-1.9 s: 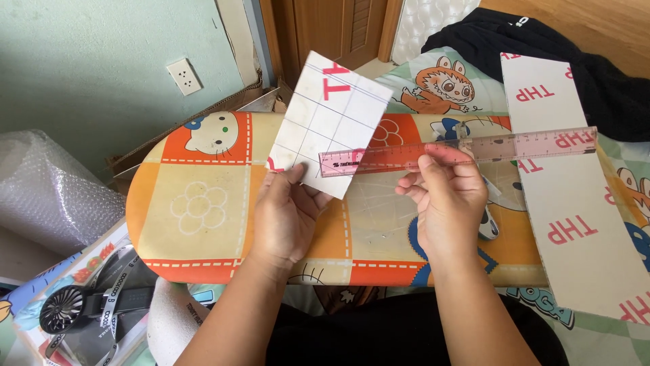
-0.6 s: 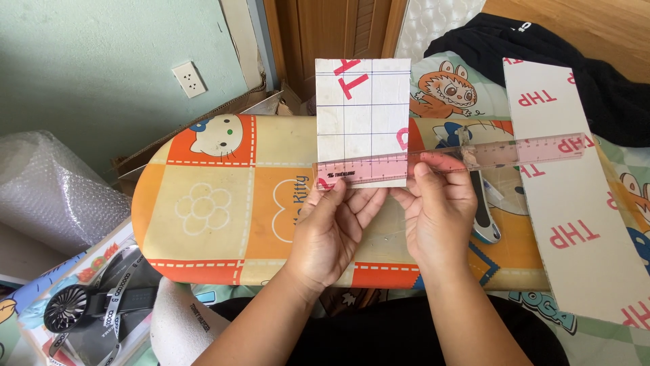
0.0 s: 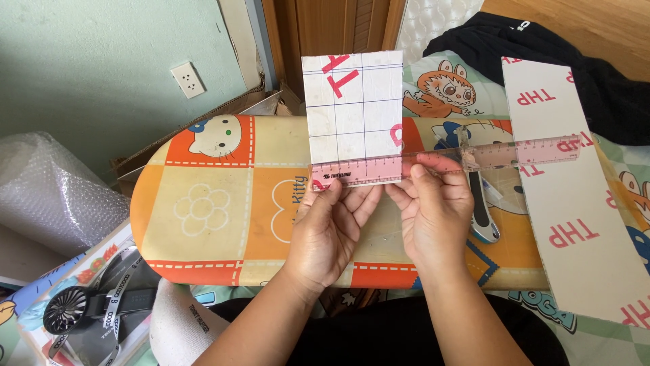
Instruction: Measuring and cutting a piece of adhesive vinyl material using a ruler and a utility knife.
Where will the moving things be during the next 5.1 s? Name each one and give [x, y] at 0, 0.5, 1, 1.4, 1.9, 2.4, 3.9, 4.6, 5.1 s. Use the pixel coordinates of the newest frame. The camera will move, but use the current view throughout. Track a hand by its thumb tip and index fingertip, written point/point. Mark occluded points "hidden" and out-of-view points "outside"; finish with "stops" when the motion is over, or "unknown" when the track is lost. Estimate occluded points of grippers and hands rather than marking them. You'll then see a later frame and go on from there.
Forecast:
small white gridded vinyl piece: [354, 121] [353, 120] [353, 121] [353, 120] [353, 120] [353, 130] [350, 141] stops
left hand: [337, 179]/[341, 155] [336, 180]/[342, 156] [336, 180]/[342, 157] [335, 181]/[341, 158] [335, 182]/[339, 158] [333, 186]/[342, 164] [352, 189]/[349, 177] [353, 190]/[352, 178] [356, 191]/[355, 181]

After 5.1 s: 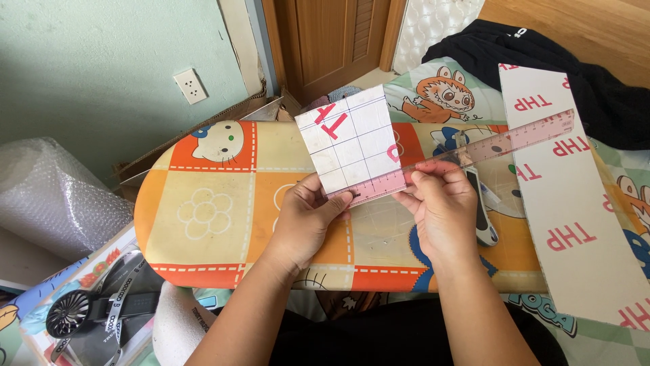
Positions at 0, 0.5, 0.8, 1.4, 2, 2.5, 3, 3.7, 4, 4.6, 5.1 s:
small white gridded vinyl piece: [350, 145] [347, 162] [357, 166] [371, 191] [376, 203] stops
pink transparent ruler: [450, 161] [446, 160] [451, 161] [454, 160] [456, 157] [455, 157] [456, 158] [457, 159] [458, 159] [464, 161] [464, 160]
left hand: [354, 193]/[354, 183] [304, 173]/[312, 153] [316, 178]/[325, 158] [334, 182]/[342, 159] [342, 185]/[350, 160] [341, 183]/[350, 162] [339, 182]/[350, 163] [336, 180]/[349, 166] [335, 178]/[350, 166] [340, 179]/[356, 165] [343, 180]/[359, 166]
right hand: [415, 173]/[422, 167] [411, 177]/[419, 171] [423, 171]/[430, 166] stops

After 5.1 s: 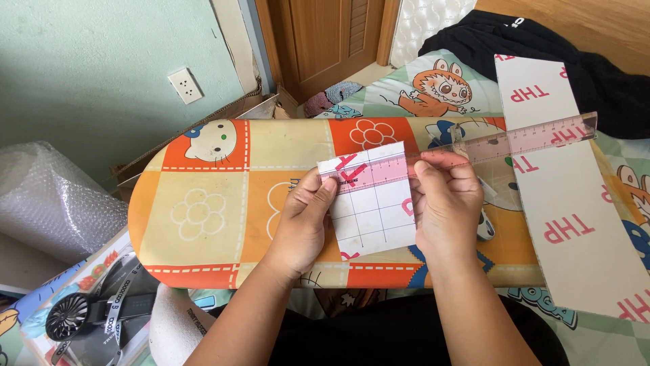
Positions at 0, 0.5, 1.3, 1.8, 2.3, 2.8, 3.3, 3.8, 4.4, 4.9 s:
small white gridded vinyl piece: [368, 200] [368, 200] [368, 201] [366, 201] [356, 202] [361, 168] [370, 173] [374, 185] stops
left hand: [333, 177]/[350, 162] [335, 177]/[349, 163] [335, 177]/[350, 161] [333, 176]/[348, 164] [330, 178]/[334, 168] [313, 191]/[316, 157] [327, 182]/[331, 160] [323, 176]/[331, 159] [331, 180]/[336, 162] [329, 179]/[335, 165]

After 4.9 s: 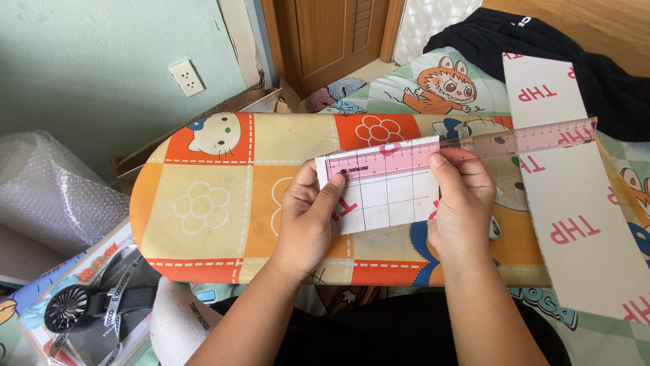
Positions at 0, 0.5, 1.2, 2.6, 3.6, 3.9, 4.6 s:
left hand: [337, 175]/[343, 161] [333, 172]/[341, 158] [335, 173]/[344, 155] [329, 172]/[343, 160] [327, 170]/[340, 155] [321, 169]/[335, 155] [327, 171]/[339, 158]

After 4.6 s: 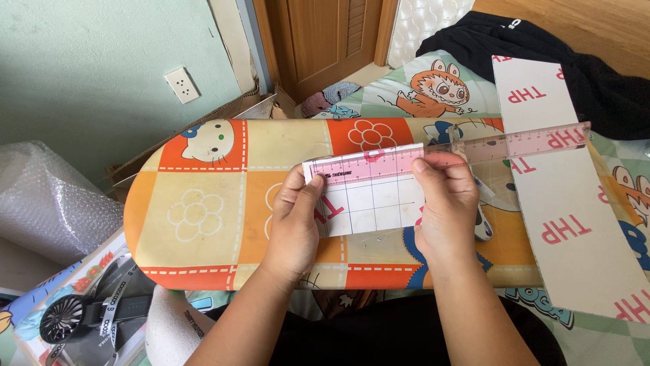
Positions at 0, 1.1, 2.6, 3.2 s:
small white gridded vinyl piece: [367, 191] [370, 191] [350, 215] [343, 204]
pink transparent ruler: [450, 154] [453, 154] [488, 191] [414, 172]
left hand: [318, 177]/[331, 163] [323, 181]/[336, 162] [354, 233]/[348, 215] [342, 241]/[346, 211]
right hand: [416, 161]/[426, 158] [421, 161]/[430, 157] [429, 157]/[457, 156] [407, 180]/[415, 150]

